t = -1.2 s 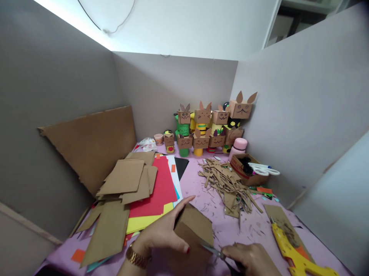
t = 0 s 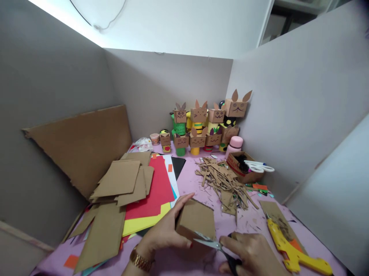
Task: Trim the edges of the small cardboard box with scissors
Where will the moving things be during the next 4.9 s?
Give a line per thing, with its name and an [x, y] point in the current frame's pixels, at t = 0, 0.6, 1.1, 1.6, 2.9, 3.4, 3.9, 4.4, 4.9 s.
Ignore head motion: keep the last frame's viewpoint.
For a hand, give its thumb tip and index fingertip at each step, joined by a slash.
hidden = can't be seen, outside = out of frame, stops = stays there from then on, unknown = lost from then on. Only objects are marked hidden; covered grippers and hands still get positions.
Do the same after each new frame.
black-handled scissors: [220, 247] [216, 240] [214, 239] [214, 241] [214, 241] [213, 240] [213, 242] [212, 239] [213, 242]
right hand: [222, 267]/[218, 247] [234, 267]/[213, 238] [226, 265]/[211, 238] [224, 261]/[212, 238] [223, 264]/[218, 249] [226, 260]/[218, 247] [223, 264]/[215, 247] [226, 257]/[218, 248] [224, 262]/[220, 253]

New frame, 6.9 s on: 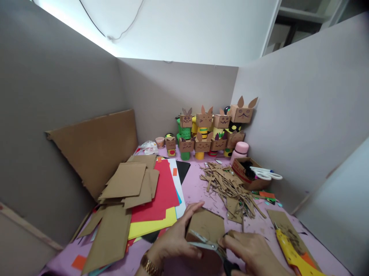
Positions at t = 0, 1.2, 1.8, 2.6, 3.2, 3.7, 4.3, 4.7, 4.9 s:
black-handled scissors: [217, 248] [215, 246] [213, 246] [210, 244] [209, 244] [210, 245] [208, 243] stops
right hand: [224, 273]/[225, 258] [229, 270]/[225, 260] [222, 269]/[224, 260] [219, 267]/[222, 257] [218, 268]/[220, 255] [224, 266]/[221, 259] stops

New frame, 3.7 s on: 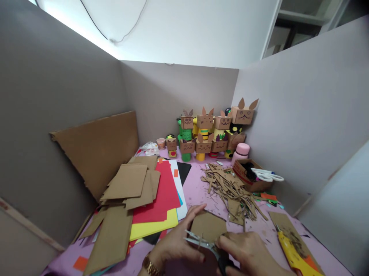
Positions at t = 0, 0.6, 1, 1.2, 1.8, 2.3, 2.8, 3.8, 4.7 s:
right hand: [226, 268]/[223, 262] [223, 270]/[221, 257] [223, 267]/[221, 257] [224, 270]/[221, 259] [225, 269]/[218, 255] [226, 269]/[223, 253] [229, 267]/[225, 254] [220, 274]/[224, 260] [223, 267]/[224, 259]

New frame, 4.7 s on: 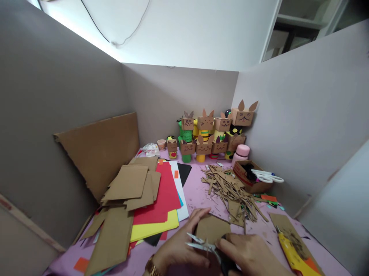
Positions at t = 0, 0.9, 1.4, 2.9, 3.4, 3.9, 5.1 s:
small brown cardboard box: [212, 238] [213, 238] [205, 216] [206, 225] [205, 225] stops
black-handled scissors: [214, 248] [215, 251] [233, 222] [224, 232] [226, 233] [225, 235] [227, 236]
left hand: outside/[209, 211] [208, 274]/[209, 211] [208, 233]/[193, 195] [207, 234]/[198, 200] [200, 230]/[196, 197] [214, 240]/[204, 203] [200, 235]/[204, 210]
right hand: [224, 268]/[224, 260] [228, 266]/[226, 264] [232, 214]/[230, 217] [214, 249]/[214, 215] [220, 251]/[216, 216] [218, 258]/[213, 219] [221, 254]/[216, 218]

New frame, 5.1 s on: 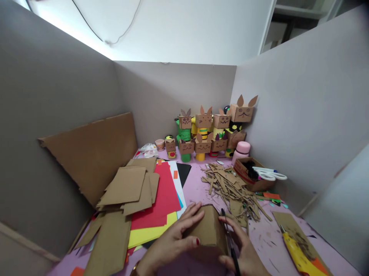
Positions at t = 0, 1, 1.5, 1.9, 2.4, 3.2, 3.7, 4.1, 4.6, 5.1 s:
small brown cardboard box: [206, 232] [206, 233] [208, 233] [207, 235] [207, 235] [202, 231] [206, 228] [199, 225] [186, 224] [197, 231]
black-handled scissors: [229, 240] [229, 241] [228, 239] [224, 239] [223, 241] [225, 237] [231, 233] [234, 223] [226, 226] [224, 227]
left hand: [200, 242]/[204, 213] [204, 241]/[195, 201] [208, 235]/[200, 201] [221, 257]/[211, 208] [201, 230]/[202, 205] [181, 209]/[177, 199] [196, 225]/[185, 197] [189, 217]/[187, 208] [189, 215]/[192, 198] [179, 217]/[195, 218]
right hand: [223, 260]/[217, 220] [223, 263]/[216, 220] [222, 262]/[216, 219] [214, 260]/[213, 220] [216, 263]/[213, 221] [219, 259]/[216, 218] [227, 251]/[219, 215] [231, 227]/[222, 213] [225, 237]/[215, 223] [222, 238]/[212, 228]

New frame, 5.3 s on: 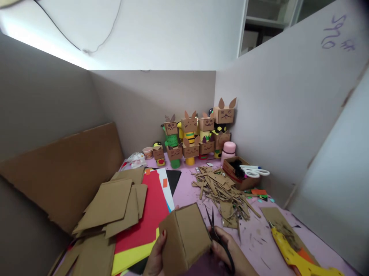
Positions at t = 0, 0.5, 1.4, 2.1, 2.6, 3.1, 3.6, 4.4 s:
small brown cardboard box: [185, 238] [192, 234] [195, 235] [196, 241] [197, 243] [205, 244] [198, 233] [200, 234]
black-handled scissors: [215, 234] [217, 240] [224, 228] [221, 231] [227, 240] [228, 237] [229, 233] [225, 238]
left hand: [170, 230]/[182, 229] [180, 220]/[198, 223] [189, 247]/[172, 207] [189, 266]/[179, 209] [181, 269]/[185, 211] [182, 229]/[184, 211] [201, 257]/[180, 211] [193, 246]/[194, 219]
right hand: [212, 243]/[202, 237] [213, 254]/[199, 231] [218, 229]/[213, 221] [216, 234]/[209, 225] [223, 237]/[212, 232] unknown

